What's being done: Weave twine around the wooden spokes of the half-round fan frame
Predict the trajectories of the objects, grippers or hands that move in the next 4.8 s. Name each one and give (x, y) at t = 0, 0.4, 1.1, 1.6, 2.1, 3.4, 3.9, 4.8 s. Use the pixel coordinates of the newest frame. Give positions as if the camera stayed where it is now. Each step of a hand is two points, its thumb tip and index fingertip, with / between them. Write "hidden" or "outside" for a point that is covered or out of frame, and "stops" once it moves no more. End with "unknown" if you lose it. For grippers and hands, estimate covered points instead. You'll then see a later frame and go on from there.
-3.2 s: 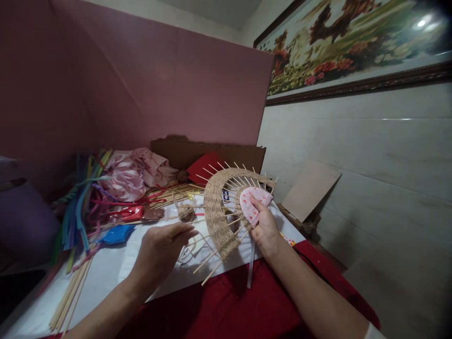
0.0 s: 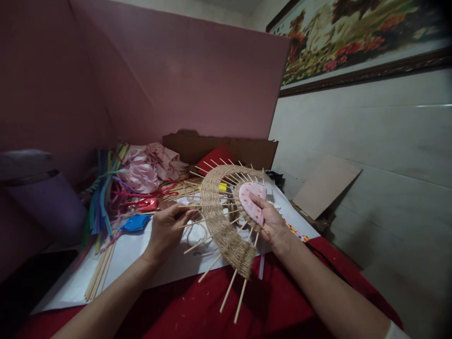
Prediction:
half-round woven fan frame with pink dotted centre: (230, 211) (230, 212) (228, 215) (226, 216) (222, 221) (221, 224) (218, 227) (218, 230)
left hand: (194, 212)/(194, 213) (190, 208)/(189, 209) (180, 202)/(178, 202) (189, 206)/(189, 208) (177, 200)/(175, 203) (176, 199)/(173, 205) (180, 201)/(176, 206) (167, 197)/(163, 200)
right hand: (247, 198)/(241, 194) (246, 199)/(240, 196) (243, 200)/(234, 199) (242, 200)/(232, 199) (239, 205)/(228, 204) (237, 207)/(227, 207) (235, 209)/(224, 211) (235, 210)/(223, 216)

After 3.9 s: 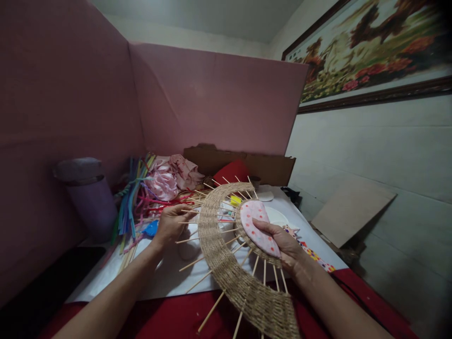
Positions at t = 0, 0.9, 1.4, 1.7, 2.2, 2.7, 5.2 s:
left hand: (200, 210)/(195, 215) (188, 205)/(184, 208) (187, 206)/(185, 208) (190, 208)/(189, 209) (194, 209)/(192, 211) (191, 208)/(190, 210) (203, 223)/(206, 220)
right hand: (252, 224)/(240, 225) (252, 225)/(239, 230) (250, 229)/(238, 233) (250, 229)/(237, 232) (249, 230)/(237, 232) (250, 233)/(237, 235) (254, 225)/(245, 227)

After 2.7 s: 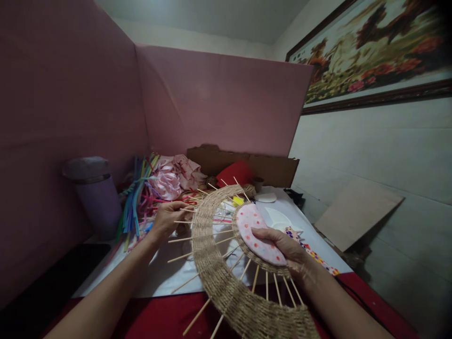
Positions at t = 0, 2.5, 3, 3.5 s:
half-round woven fan frame with pink dotted centre: (232, 248) (240, 241) (254, 231) (260, 228)
left hand: (194, 207)/(193, 210) (206, 222)/(209, 220) unknown
right hand: (253, 234)/(240, 235) (257, 226)/(248, 228) (271, 214)/(257, 212) (274, 213)/(263, 209)

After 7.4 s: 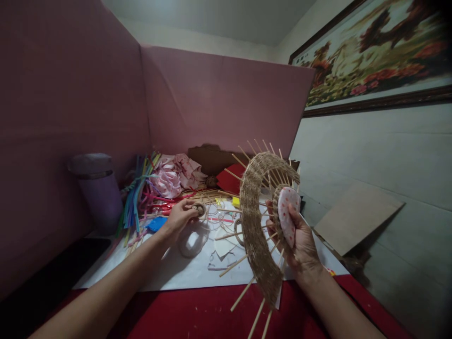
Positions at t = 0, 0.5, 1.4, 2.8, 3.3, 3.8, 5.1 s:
half-round woven fan frame with pink dotted centre: (267, 220) (276, 218) (271, 206) (228, 173) (211, 210) (206, 216) (214, 220)
small ball of jute twine: (198, 210) hidden hidden hidden hidden (253, 174) (253, 174)
right hand: (286, 208)/(279, 202) (291, 209)/(287, 198) (290, 202)/(285, 197) (205, 199)/(202, 190) (243, 226)/(239, 220) (245, 235)/(241, 217) (263, 234)/(260, 237)

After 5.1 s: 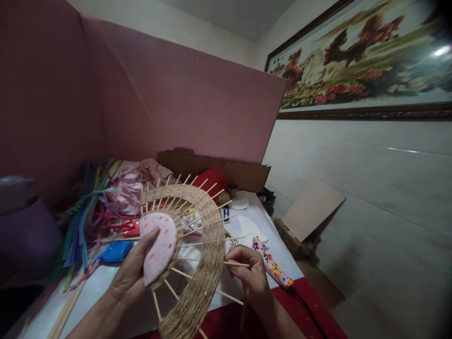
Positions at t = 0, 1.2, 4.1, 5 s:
half-round woven fan frame with pink dotted centre: (182, 245) (201, 198) (175, 189) (166, 184)
left hand: (164, 235)/(172, 230) (190, 196)/(188, 194) (165, 193)/(167, 188) (161, 191)/(162, 188)
right hand: (230, 264)/(227, 266) (241, 241)/(236, 242) (224, 259)/(216, 255) (224, 261)/(221, 255)

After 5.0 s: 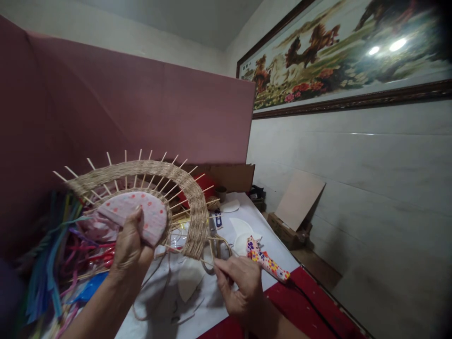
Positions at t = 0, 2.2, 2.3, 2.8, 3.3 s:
half-round woven fan frame with pink dotted centre: (147, 202) (164, 214) (166, 216) (177, 223) hidden
left hand: (142, 210)/(143, 207) (150, 212)/(149, 210) (152, 213)/(152, 210) (162, 217)/(163, 213) unknown
right hand: (219, 272)/(214, 267) (232, 249)/(230, 251) stops

